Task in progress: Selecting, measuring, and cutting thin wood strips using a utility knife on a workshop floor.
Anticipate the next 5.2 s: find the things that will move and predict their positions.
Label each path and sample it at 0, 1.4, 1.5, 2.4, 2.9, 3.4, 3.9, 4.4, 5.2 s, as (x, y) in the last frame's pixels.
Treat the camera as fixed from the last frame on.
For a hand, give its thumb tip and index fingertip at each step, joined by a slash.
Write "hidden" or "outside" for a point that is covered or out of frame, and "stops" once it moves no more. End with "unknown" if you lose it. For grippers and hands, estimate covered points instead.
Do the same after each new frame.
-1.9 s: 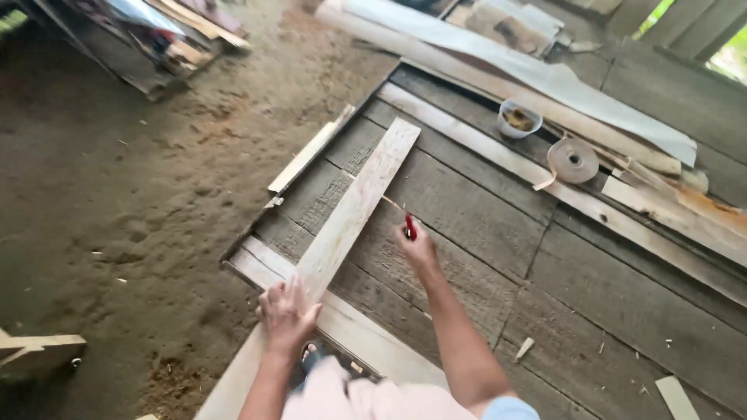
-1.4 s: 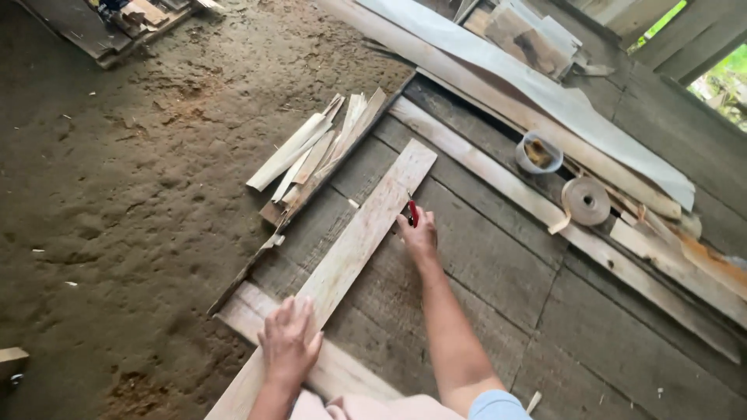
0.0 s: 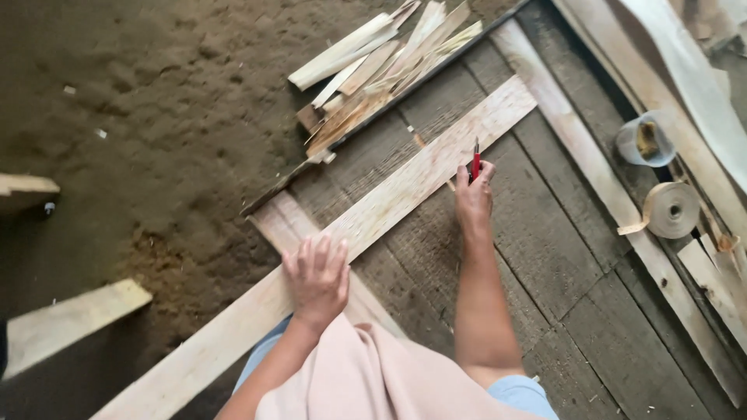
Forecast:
red utility knife: (475, 163) (290, 291) (288, 291) (301, 285) (306, 288) (326, 298) (274, 280) (280, 286) (329, 340)
speckled pale wood strip: (333, 247) (311, 276) (310, 277) (312, 274) (313, 276) (307, 271) (307, 272) (310, 274) (310, 279)
right hand: (462, 168)/(479, 166) (349, 263)/(341, 230) (349, 262)/(341, 231) (364, 267)/(353, 237) (371, 277)/(361, 246) (383, 282)/(371, 252) (353, 254)/(342, 223) (357, 259)/(342, 231) (386, 294)/(370, 265)

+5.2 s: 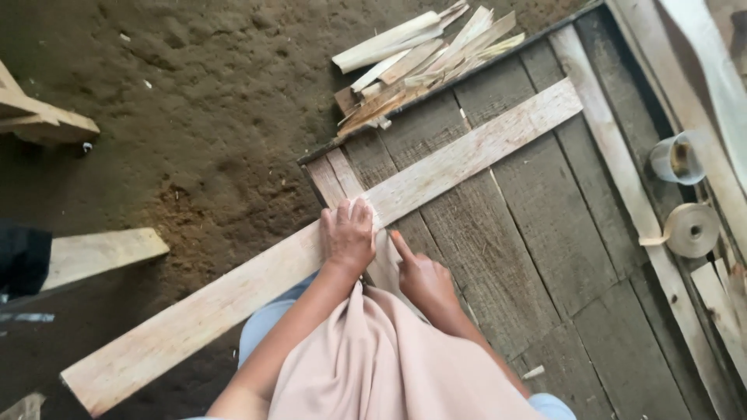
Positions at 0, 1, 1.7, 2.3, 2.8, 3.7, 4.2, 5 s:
red utility knife: (392, 240) (375, 209) (381, 220) (427, 243) (428, 272) stops
speckled pale wood strip: (330, 239) (331, 235) (333, 233) (337, 225) (367, 223) (432, 239) (497, 176) (467, 157)
plain pale wood strip: hidden hidden hidden hidden hidden hidden (231, 322) (496, 175)
left hand: (374, 230)/(369, 209) (374, 229)/(370, 206) (374, 222)/(369, 204) (380, 224)/(369, 187) (377, 211)/(371, 205) (399, 243)/(386, 248) (369, 228)/(357, 231) (398, 238)/(395, 203)
right hand: (403, 266)/(393, 236) (381, 222)/(375, 194) (396, 245)/(387, 217) (421, 260)/(433, 243) (438, 194)/(431, 198) (461, 222)/(468, 227) (449, 209)/(447, 217) (507, 291)/(513, 292)

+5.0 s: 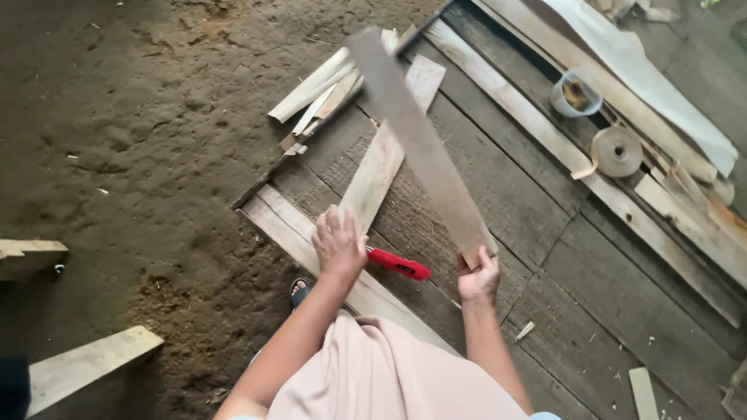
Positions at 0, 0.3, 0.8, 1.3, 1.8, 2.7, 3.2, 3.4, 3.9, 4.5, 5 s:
red utility knife: (397, 264) (397, 264) (397, 264) (397, 264) (397, 264) (397, 264) (397, 264) (397, 264) (397, 264) (392, 271) (420, 216)
speckled pale wood strip: (391, 146) (392, 143) (405, 131) (394, 124) (376, 108) (371, 96) (373, 98) (377, 109) (382, 119) (346, 120) (346, 120)
plain pale wood strip: (423, 149) (461, 168) (477, 159) (464, 141) stops
left hand: (366, 239)/(350, 211) (357, 234)/(331, 197) (353, 229)/(333, 186) (342, 221)/(328, 180) (352, 225)/(352, 222) (359, 224)/(352, 223) (355, 216)/(354, 209) (351, 216)/(357, 192) (348, 212)/(354, 187) (353, 193)/(350, 167) (364, 183)/(369, 157)
right hand: (484, 243)/(490, 241) (476, 262)/(488, 265) (441, 232)/(464, 215) (410, 203)/(422, 191) (379, 169)/(394, 155) (383, 160)/(397, 145) (381, 164)/(399, 151) (382, 170)/(395, 157) (387, 166)/(397, 159) (370, 283)/(376, 262) (408, 200)/(421, 193)

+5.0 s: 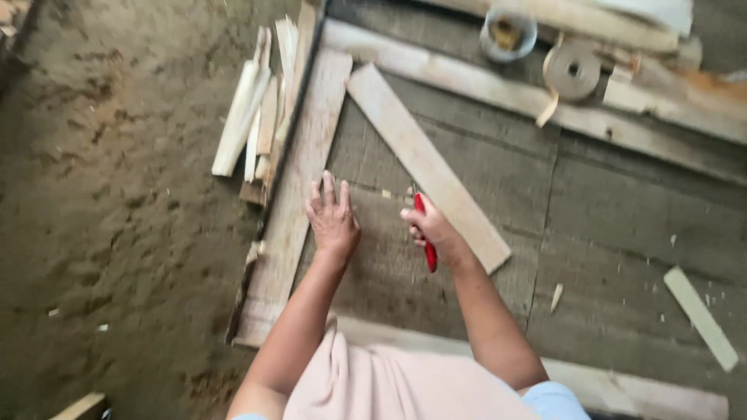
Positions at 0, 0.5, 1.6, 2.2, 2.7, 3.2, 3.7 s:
red utility knife: (425, 231) (372, 112) (392, 133) (463, 202) (393, 236) (434, 303) outside
plain pale wood strip: (427, 167) (427, 167) (427, 167) (443, 221) (356, 255) (401, 357) outside
left hand: (353, 213)/(343, 186) (347, 167)/(338, 141) (346, 162)/(346, 128) (402, 293)/(409, 287) (435, 380)/(439, 370) (375, 317)/(348, 292) (433, 379)/(431, 347)
right hand: (404, 213)/(413, 194) (375, 128)/(380, 122) (384, 158)/(395, 134) (453, 209)/(457, 204) (372, 219)/(380, 209) (405, 278)/(412, 263) (601, 333)/(561, 345)

